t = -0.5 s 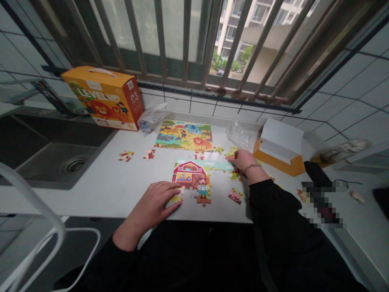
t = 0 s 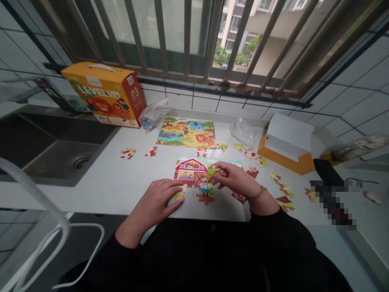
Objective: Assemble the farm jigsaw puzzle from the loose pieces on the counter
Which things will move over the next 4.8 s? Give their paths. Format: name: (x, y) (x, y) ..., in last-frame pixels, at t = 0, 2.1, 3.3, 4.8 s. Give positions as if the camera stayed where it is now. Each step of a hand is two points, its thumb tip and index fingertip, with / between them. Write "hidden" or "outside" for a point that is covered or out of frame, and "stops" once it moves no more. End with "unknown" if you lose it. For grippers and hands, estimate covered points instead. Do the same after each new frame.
green puzzle piece with barn edge: (211, 172) (211, 164) stops
brown and cream puzzle piece: (202, 152) (202, 152) (218, 170) (222, 201)

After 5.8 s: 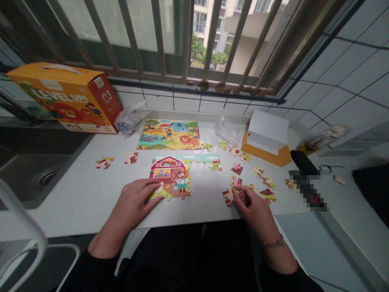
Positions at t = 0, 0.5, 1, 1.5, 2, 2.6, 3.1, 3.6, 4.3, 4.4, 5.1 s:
brown and cream puzzle piece: (229, 196) (218, 193) stops
yellow-green puzzle piece: (207, 146) (207, 146) (206, 147) (203, 153) (200, 157) (199, 157) (200, 160) (203, 163) (204, 162) (204, 161) (200, 159)
left hand: (162, 197)/(161, 187) (162, 196)/(160, 187) (160, 196)/(160, 187) (165, 187)/(161, 189) (186, 171)/(185, 170) (191, 171)/(189, 166) (192, 171)/(190, 168) (200, 179)/(204, 172) (203, 180)/(208, 172) stops
right hand: (234, 195)/(234, 190) (224, 188)/(223, 185) (206, 150)/(211, 147) (205, 151)/(202, 148) (201, 155)/(200, 152) (203, 154)/(201, 151) (205, 156)/(206, 151) (208, 160)/(209, 159) (211, 159)/(210, 157) (211, 160)/(209, 158) (223, 149)/(223, 146)

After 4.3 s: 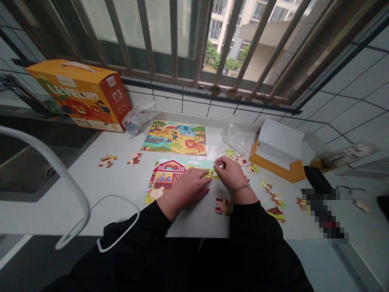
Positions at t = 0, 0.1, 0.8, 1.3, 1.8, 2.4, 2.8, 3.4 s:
green patterned puzzle piece: (229, 152) (229, 152) (229, 153) (228, 154) (199, 170) (194, 173) stops
left hand: (206, 189)/(211, 181) (206, 189)/(212, 181) (208, 192)/(213, 179) (185, 168)/(186, 167) (189, 177)/(189, 172) (193, 178)/(193, 171) (193, 178)/(194, 172) (187, 174)/(185, 176)
right hand: (216, 167)/(215, 165) (216, 168)/(214, 166) (230, 158)/(230, 154) (227, 157)/(228, 152) (201, 169)/(202, 166) (198, 171)/(201, 170) (199, 170)/(200, 171) (210, 157)/(212, 167)

